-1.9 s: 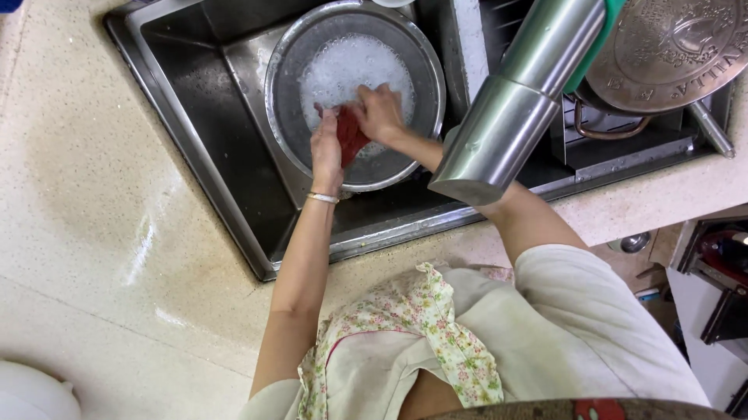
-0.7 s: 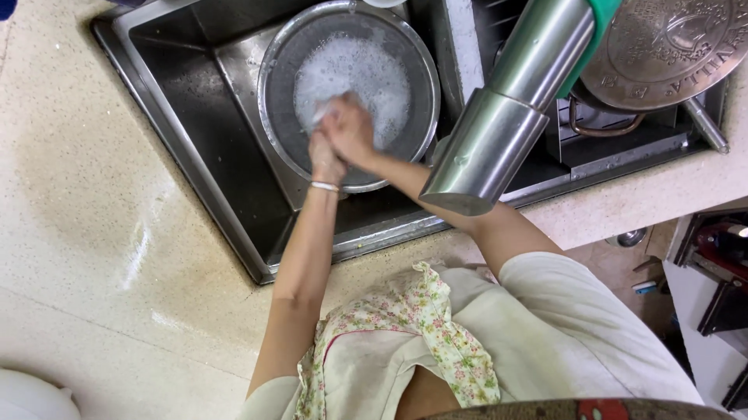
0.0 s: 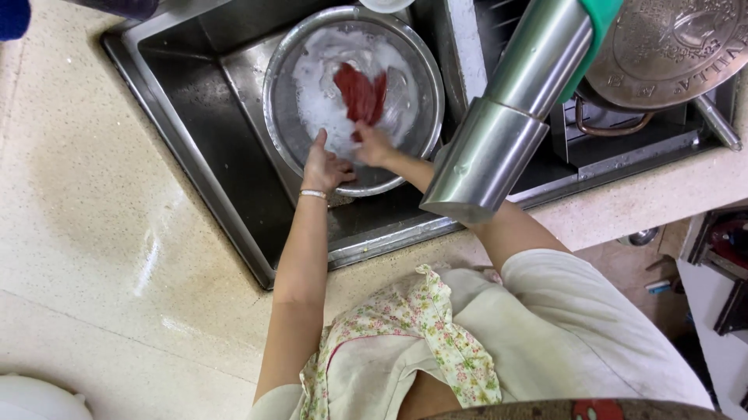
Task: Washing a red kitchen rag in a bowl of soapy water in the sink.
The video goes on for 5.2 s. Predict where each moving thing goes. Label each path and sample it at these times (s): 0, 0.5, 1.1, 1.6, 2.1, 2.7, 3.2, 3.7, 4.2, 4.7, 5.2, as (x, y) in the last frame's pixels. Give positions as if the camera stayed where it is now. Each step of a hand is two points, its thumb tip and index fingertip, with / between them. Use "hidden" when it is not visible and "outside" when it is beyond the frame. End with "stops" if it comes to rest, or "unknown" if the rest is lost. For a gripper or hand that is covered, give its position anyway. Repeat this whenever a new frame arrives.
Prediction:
red kitchen rag: (360, 96) (323, 126) (349, 143) (331, 91) (315, 134) (323, 122) (359, 100) (350, 121) (341, 103) (340, 123) (324, 123)
left hand: (321, 128)/(333, 145) (317, 119)/(331, 116) (347, 135)/(332, 109) (349, 133)/(339, 125) (315, 130)/(329, 114) (311, 113)/(329, 112) (333, 127)/(355, 132) (339, 124)/(347, 126) (327, 120)/(317, 125) (337, 120)/(352, 119) (340, 123)/(359, 115)
right hand: (352, 152)/(353, 130) (299, 169)/(315, 162) (338, 121)/(330, 78) (373, 88)/(364, 57) (308, 175)/(321, 167) (318, 124)/(327, 111) (343, 148)/(346, 138) (349, 114)/(355, 119) (376, 145)/(358, 108) (348, 108)/(342, 115) (337, 112)/(352, 112)

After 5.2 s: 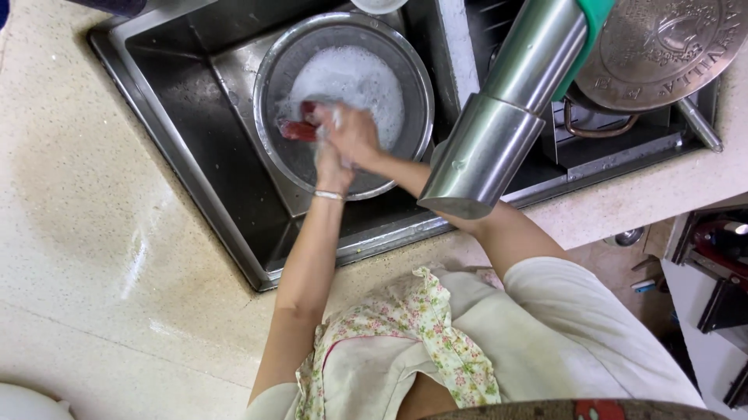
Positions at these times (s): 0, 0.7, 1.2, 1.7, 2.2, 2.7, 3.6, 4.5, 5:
red kitchen rag: (306, 124) (341, 115) (313, 126) (326, 136) (360, 129) (395, 121) (328, 121) stops
left hand: (322, 123)/(342, 116) (325, 124)/(339, 127) (332, 127)/(326, 120) (289, 154)/(265, 137) (269, 133)/(252, 123) (289, 142)/(262, 125) (343, 121)/(356, 118) (318, 121)/(339, 119) (322, 119)/(334, 125)
right hand: (318, 112)/(334, 112) (333, 159)/(326, 145) (309, 134)/(309, 129) (323, 159)/(323, 154) (339, 166)/(332, 156) (397, 90)/(393, 83) (323, 146)/(333, 135) (305, 150)/(320, 146) (317, 135)/(328, 140)

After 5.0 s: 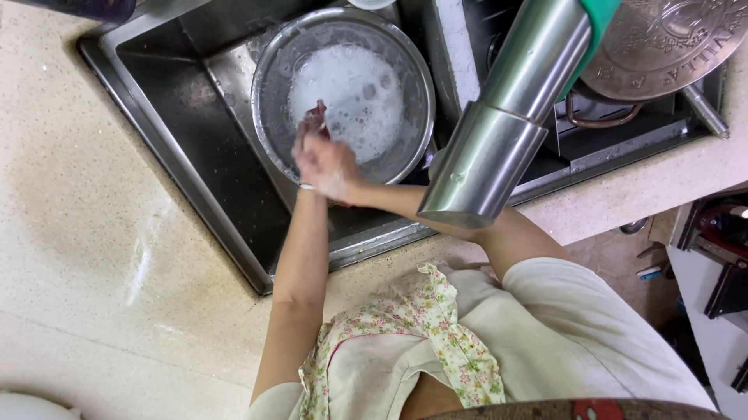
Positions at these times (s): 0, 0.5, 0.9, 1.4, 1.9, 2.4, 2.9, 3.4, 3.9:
red kitchen rag: (314, 126) (306, 120) (287, 110) (286, 111) (320, 110) (328, 130) (332, 92) (330, 121) (307, 140)
left hand: (312, 122)/(325, 128) (293, 123)/(297, 108) (288, 107)/(284, 87) (264, 131)/(255, 102) (326, 143)/(316, 135) (331, 125)/(341, 124) (305, 117)/(294, 121) (320, 123)/(330, 116) (313, 119)/(329, 125)
right hand: (306, 140)/(318, 144) (334, 134)/(337, 126) (330, 136)/(319, 110) (322, 92)/(327, 81) (353, 172)/(323, 141) (317, 161)/(318, 155) (366, 80)/(376, 67) (312, 114)/(316, 116) (302, 155)/(306, 133)

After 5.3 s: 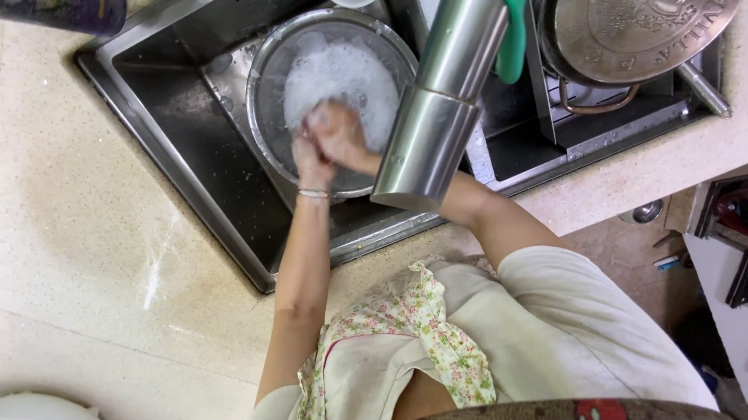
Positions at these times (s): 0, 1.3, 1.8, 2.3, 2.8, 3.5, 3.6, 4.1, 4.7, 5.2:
red kitchen rag: (318, 126) (305, 132) (317, 122) (295, 134) (324, 104) (382, 133) (393, 133) (379, 40) (391, 38) (377, 105)
stainless steel bowl: (335, 103) (335, 103) (335, 103) (335, 103) (344, 106) (330, 118) (330, 120) (378, 142) (299, 140) (298, 161)
left hand: (296, 114)/(315, 118) (309, 119)/(322, 112) (294, 100)/(304, 87) (288, 124)/(304, 117) (340, 187)/(321, 159) (343, 201)/(346, 192) (346, 201)/(347, 195) (342, 194)/(337, 189) (240, 220)/(258, 219) (269, 210)/(289, 205)
right hand: (304, 118)/(314, 120) (292, 164)/(304, 163) (283, 154)/(293, 146) (282, 173)/(291, 160) (308, 141)/(311, 99) (404, 151)/(383, 152) (415, 160)/(395, 152) (374, 74)/(384, 58) (397, 25)/(383, 35) (371, 140)/(367, 102)

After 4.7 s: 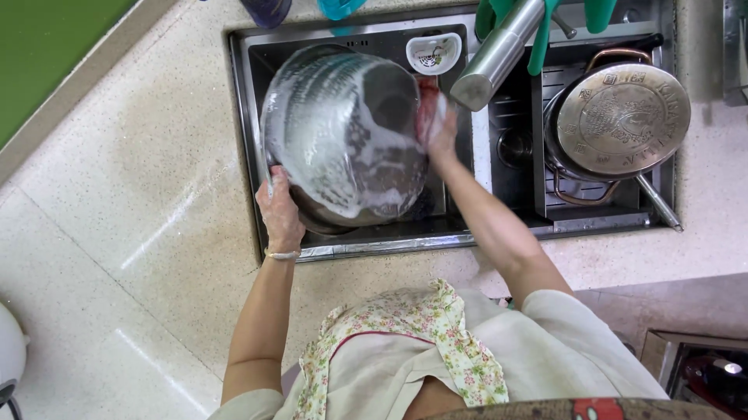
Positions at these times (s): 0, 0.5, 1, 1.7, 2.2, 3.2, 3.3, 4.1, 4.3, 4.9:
red kitchen rag: (429, 113) (407, 144) hidden hidden (390, 145) (360, 164) stops
stainless steel bowl: (346, 138) (346, 139) (360, 134) (381, 128) (380, 145) (371, 134) stops
left hand: (282, 167)/(294, 174) (309, 167)/(323, 173) (283, 151)/(301, 167) (393, 182)/(387, 184) (382, 216)/(384, 211) (413, 80)/(430, 85) (386, 83)/(427, 74) (402, 139)/(381, 110) (367, 139)/(358, 116) (374, 100)/(382, 121)
right hand: (439, 95)/(427, 99) (403, 145)/(409, 120) (445, 62)/(426, 48) (432, 121)/(416, 110) (414, 119)/(408, 101) (414, 69)/(397, 93) (393, 42)/(376, 65) (377, 127)/(375, 128) (366, 144)/(362, 135) (360, 143)/(364, 129)

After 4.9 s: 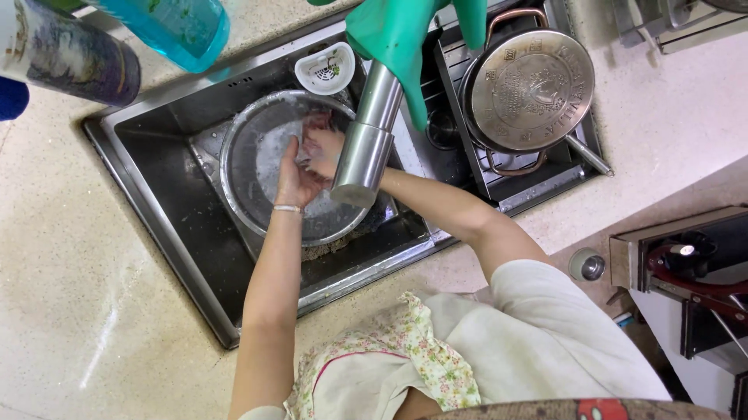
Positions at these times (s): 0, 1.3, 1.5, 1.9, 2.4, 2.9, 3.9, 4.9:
left hand: (296, 141)/(313, 157) (349, 136)/(347, 126) (341, 146)/(341, 125) (296, 138)/(317, 141) (307, 144)/(314, 136) (283, 132)/(311, 124) (306, 159)/(318, 151) (315, 155)/(327, 149)
right hand: (297, 199)/(296, 181) (324, 154)/(286, 146) (336, 140)/(323, 120) (291, 182)/(291, 161) (300, 167)/(307, 155) (295, 191)/(297, 178) (294, 188)/(295, 173) (301, 184)/(308, 163)

